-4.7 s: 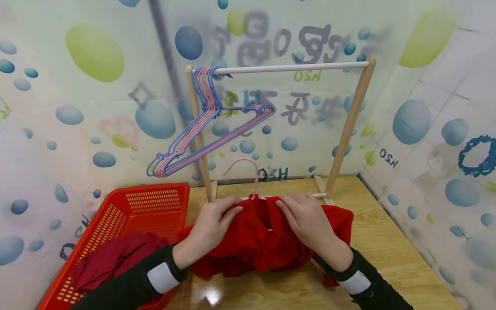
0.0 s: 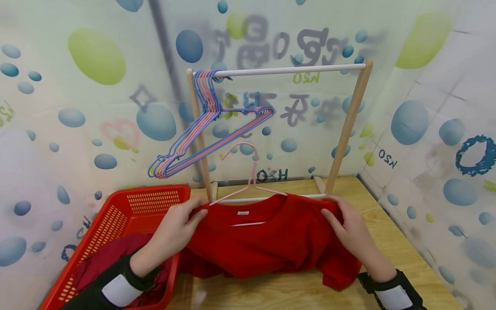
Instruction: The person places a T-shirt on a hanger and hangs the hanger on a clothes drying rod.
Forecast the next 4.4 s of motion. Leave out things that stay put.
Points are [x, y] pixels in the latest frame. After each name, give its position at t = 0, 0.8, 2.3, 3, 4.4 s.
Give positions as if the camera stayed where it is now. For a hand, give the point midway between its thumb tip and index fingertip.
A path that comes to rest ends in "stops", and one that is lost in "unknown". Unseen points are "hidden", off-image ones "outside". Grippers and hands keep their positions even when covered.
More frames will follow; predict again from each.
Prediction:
bright red T-shirt: [263, 242] [270, 233] [272, 234] [276, 231] [271, 241]
pink hanger: [253, 183] [243, 177] [284, 175] [299, 171] [269, 182]
left hand: [215, 211] [210, 208] [216, 217] [207, 217] [224, 207]
right hand: [328, 205] [364, 205] [336, 196] [348, 194] [344, 204]

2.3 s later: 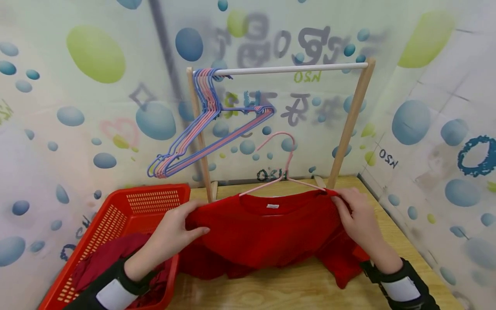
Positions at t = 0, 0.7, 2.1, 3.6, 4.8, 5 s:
bright red T-shirt: [273, 235] [276, 231] [272, 241] [273, 243] [291, 220] [297, 215]
pink hanger: [284, 175] [300, 171] [270, 182] [274, 182] [312, 156] [319, 150]
left hand: [216, 217] [207, 218] [224, 208] [228, 208] [205, 206] [200, 208]
right hand: [337, 196] [350, 194] [346, 204] [336, 209] [366, 205] [371, 200]

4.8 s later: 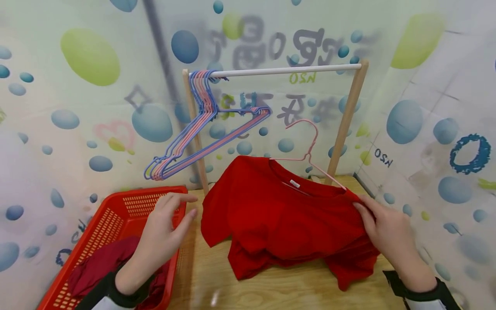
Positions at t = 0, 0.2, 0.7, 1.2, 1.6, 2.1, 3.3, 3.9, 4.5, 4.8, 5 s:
bright red T-shirt: [288, 220] [294, 215] [318, 200] [328, 181] [327, 180] [326, 186] [328, 187] [331, 187] [336, 174] stops
pink hanger: [308, 156] [315, 150] [342, 126] [350, 101] [345, 95] [338, 103] stops
left hand: [202, 207] [197, 210] [191, 212] [189, 213] [188, 214] [188, 213] [188, 208] [180, 205] [169, 212] [166, 221] [167, 224]
right hand: [361, 204] [367, 199] [384, 180] [390, 152] [388, 143] [381, 147] [384, 150] [397, 156] [342, 140] [298, 136] [275, 137]

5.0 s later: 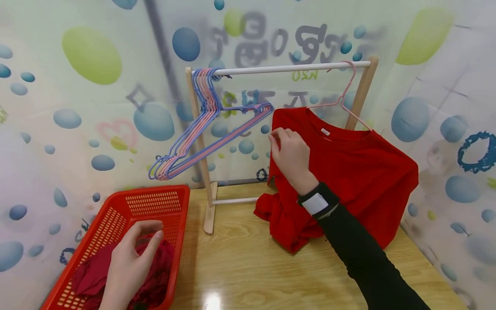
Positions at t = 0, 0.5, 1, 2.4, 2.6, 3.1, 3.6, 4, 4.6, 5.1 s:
blue hanger: hidden [219, 111] [220, 111] [231, 111] [231, 110] [232, 110] [237, 138] [240, 163] [249, 184] [262, 193]
left hand: [168, 225] [164, 226] [163, 227] [159, 228] [160, 228] [161, 227] [161, 228] [162, 229] [159, 230] [158, 233]
right hand: [278, 136] [232, 138] [206, 143] [213, 134] [215, 131] [214, 138] [223, 174] [230, 197] [254, 217] [280, 229]

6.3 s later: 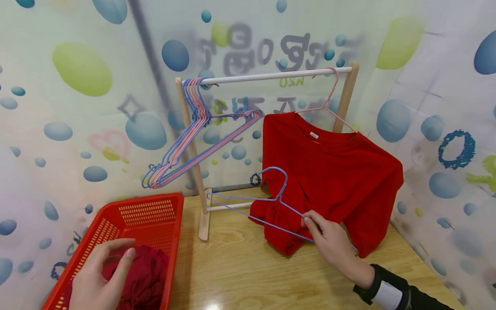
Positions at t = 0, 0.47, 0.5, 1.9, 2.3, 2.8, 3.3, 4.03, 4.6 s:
blue hanger: [279, 199] [285, 198] [285, 198] [281, 206] [283, 205] [287, 202] [291, 201] [301, 197] [303, 196]
maroon T-shirt: [144, 276] [144, 276] [144, 276] [135, 277] [135, 277] [123, 272] [123, 252] [187, 222] [222, 242]
left hand: [140, 245] [132, 244] [130, 244] [134, 277] [127, 263] [112, 243] [126, 210] [184, 176] [228, 198]
right hand: [308, 222] [315, 220] [315, 220] [311, 227] [313, 227] [316, 226] [319, 225] [327, 222] [329, 223]

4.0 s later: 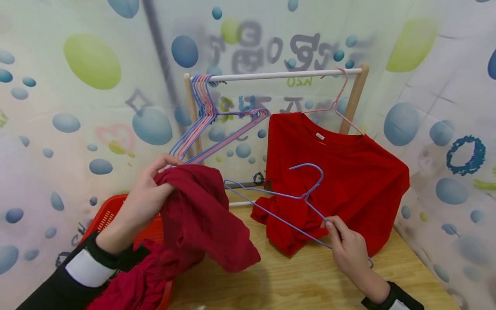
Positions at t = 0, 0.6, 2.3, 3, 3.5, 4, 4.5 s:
blue hanger: [305, 197] [308, 196] [308, 199] [320, 193] [319, 195] [319, 196] [325, 198]
maroon T-shirt: [198, 217] [228, 240] [233, 251] [227, 244] [227, 246] [228, 248] [223, 242]
left hand: [191, 172] [233, 196] [228, 242] [217, 203] [212, 204] [216, 225] [211, 193]
right hand: [331, 224] [333, 224] [333, 227] [342, 224] [342, 225] [341, 226] [345, 227]

